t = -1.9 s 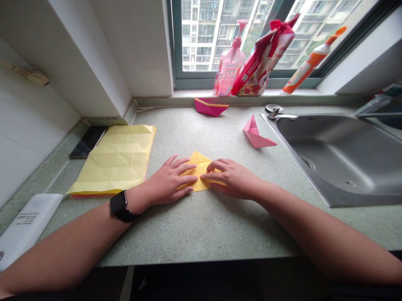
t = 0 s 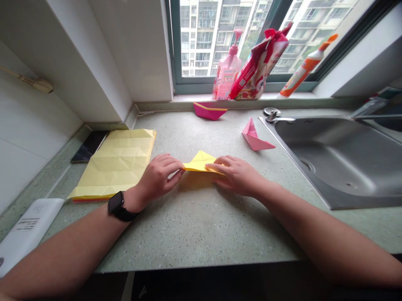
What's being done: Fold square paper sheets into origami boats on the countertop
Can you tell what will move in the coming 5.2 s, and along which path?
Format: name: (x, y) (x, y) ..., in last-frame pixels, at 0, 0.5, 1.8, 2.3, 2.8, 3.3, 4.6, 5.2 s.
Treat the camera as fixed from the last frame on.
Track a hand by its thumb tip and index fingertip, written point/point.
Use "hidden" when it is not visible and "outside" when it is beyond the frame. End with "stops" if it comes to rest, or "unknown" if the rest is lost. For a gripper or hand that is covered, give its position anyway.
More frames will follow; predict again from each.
folded yellow origami paper: (202, 163) (206, 181) (197, 171) (199, 163) (197, 167) stops
left hand: (183, 172)/(185, 172) (188, 181)/(193, 172) (196, 213)/(200, 179) (175, 174)/(186, 176) (182, 176)/(190, 169) (183, 180)/(186, 178) (181, 178)/(195, 176) (191, 190)/(199, 183)
right hand: (214, 179)/(205, 169) (220, 175)/(205, 170) (210, 168)/(206, 170) (214, 164)/(215, 169) (211, 175)/(212, 177) (214, 180)/(207, 181) (219, 169)/(207, 169) (207, 184)/(199, 183)

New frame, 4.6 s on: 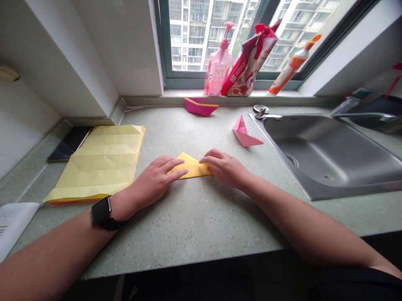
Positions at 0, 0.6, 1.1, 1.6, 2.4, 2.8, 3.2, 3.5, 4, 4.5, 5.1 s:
left hand: (171, 175)/(186, 173) (182, 187)/(190, 180) (183, 189)/(189, 181) (183, 189)/(189, 181) (183, 189)/(189, 182) (183, 189)/(190, 176) (184, 193)/(191, 180) (181, 186)/(181, 184) (171, 186)/(174, 185) (166, 183)/(162, 187) (170, 185)/(173, 178)
right hand: (210, 165)/(198, 165) (198, 181)/(190, 180) (201, 180)/(194, 180) (206, 178)/(202, 181) (219, 175)/(215, 180) (213, 169)/(209, 172) (199, 185)/(188, 181) (200, 185)/(189, 181) (202, 182)/(192, 180) (203, 181)/(194, 179) (204, 178)/(196, 175)

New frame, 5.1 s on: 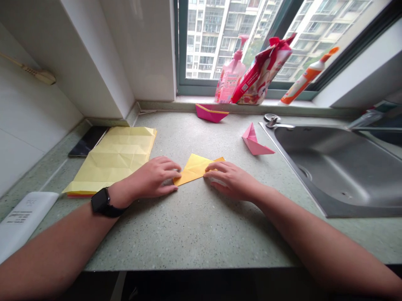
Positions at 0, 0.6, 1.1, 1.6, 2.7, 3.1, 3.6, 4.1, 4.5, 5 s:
folded yellow origami paper: (197, 168) (190, 174) (185, 176) (183, 177) (185, 180) stops
left hand: (178, 187)/(181, 180) (191, 200)/(195, 188) (192, 201)/(196, 191) (193, 203)/(198, 192) (195, 208)/(202, 191) stops
right hand: (211, 183)/(203, 180) (206, 196)/(200, 184) (208, 189)/(206, 190) (210, 184)/(208, 187) (206, 176)/(207, 179) (207, 175)/(207, 178) (208, 189)/(201, 189) (213, 187)/(206, 187) (216, 182)/(210, 183) (214, 179)/(208, 180)

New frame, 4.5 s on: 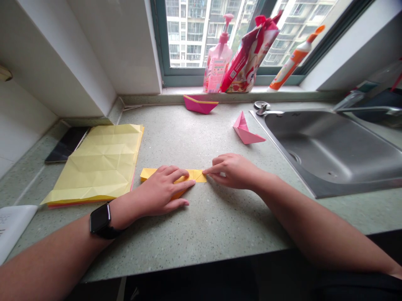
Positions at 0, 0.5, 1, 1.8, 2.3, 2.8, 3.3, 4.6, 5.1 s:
folded yellow origami paper: (177, 176) (177, 177) (175, 178) (178, 178) (178, 178) (177, 179) (195, 174) (195, 166) (195, 166)
left hand: (189, 203)/(194, 185) (189, 203)/(195, 185) (194, 199)/(197, 180) (192, 202)/(196, 184) (193, 202)/(194, 186) (193, 204)/(196, 182) (178, 192)/(177, 172) (181, 182)/(178, 183) (179, 179)/(179, 177)
right hand: (209, 175)/(203, 177) (207, 172)/(201, 174) (204, 178)/(201, 179) (204, 181)/(197, 182) (208, 172)/(204, 176) (203, 177)/(195, 176) (210, 165)/(208, 167) (202, 191)/(186, 184) (200, 193)/(185, 184)

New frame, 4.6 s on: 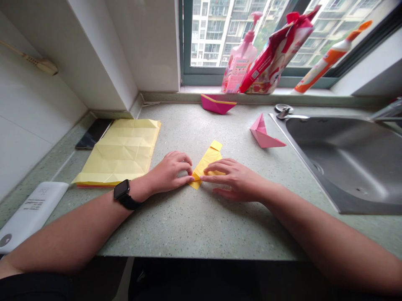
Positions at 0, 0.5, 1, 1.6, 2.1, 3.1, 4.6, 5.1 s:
left hand: (193, 179)/(190, 179) (192, 175)/(191, 173) (186, 176)/(198, 184) (185, 178)/(192, 188) (180, 175)/(194, 181) (188, 183)/(200, 184) (193, 180)/(200, 175) (188, 160)/(190, 160)
right hand: (213, 190)/(198, 182) (210, 192)/(197, 181) (210, 191)/(199, 181) (211, 191)/(199, 181) (211, 191)/(200, 181) (211, 188)/(201, 181) (216, 171)/(206, 169) (214, 178)/(209, 154)

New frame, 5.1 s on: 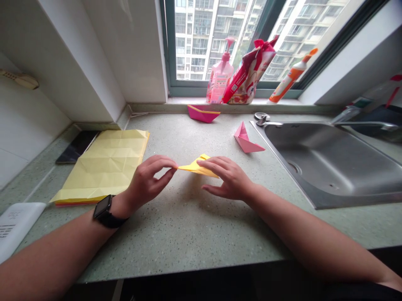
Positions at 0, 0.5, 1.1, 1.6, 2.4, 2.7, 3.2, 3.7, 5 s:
folded yellow origami paper: (200, 166) (186, 168) (191, 174) (194, 167) (199, 168) stops
left hand: (175, 169)/(177, 169) (163, 153)/(159, 148) (181, 182)/(185, 176) (183, 194)/(184, 188) (182, 184)/(180, 186) (182, 183)/(180, 186) (182, 183)/(185, 180) (182, 190)/(187, 192) (181, 197)/(188, 193)
right hand: (202, 185)/(196, 162) (210, 168)/(206, 150) (206, 180)/(193, 177) (205, 181)/(193, 174) (202, 194)/(189, 189) stops

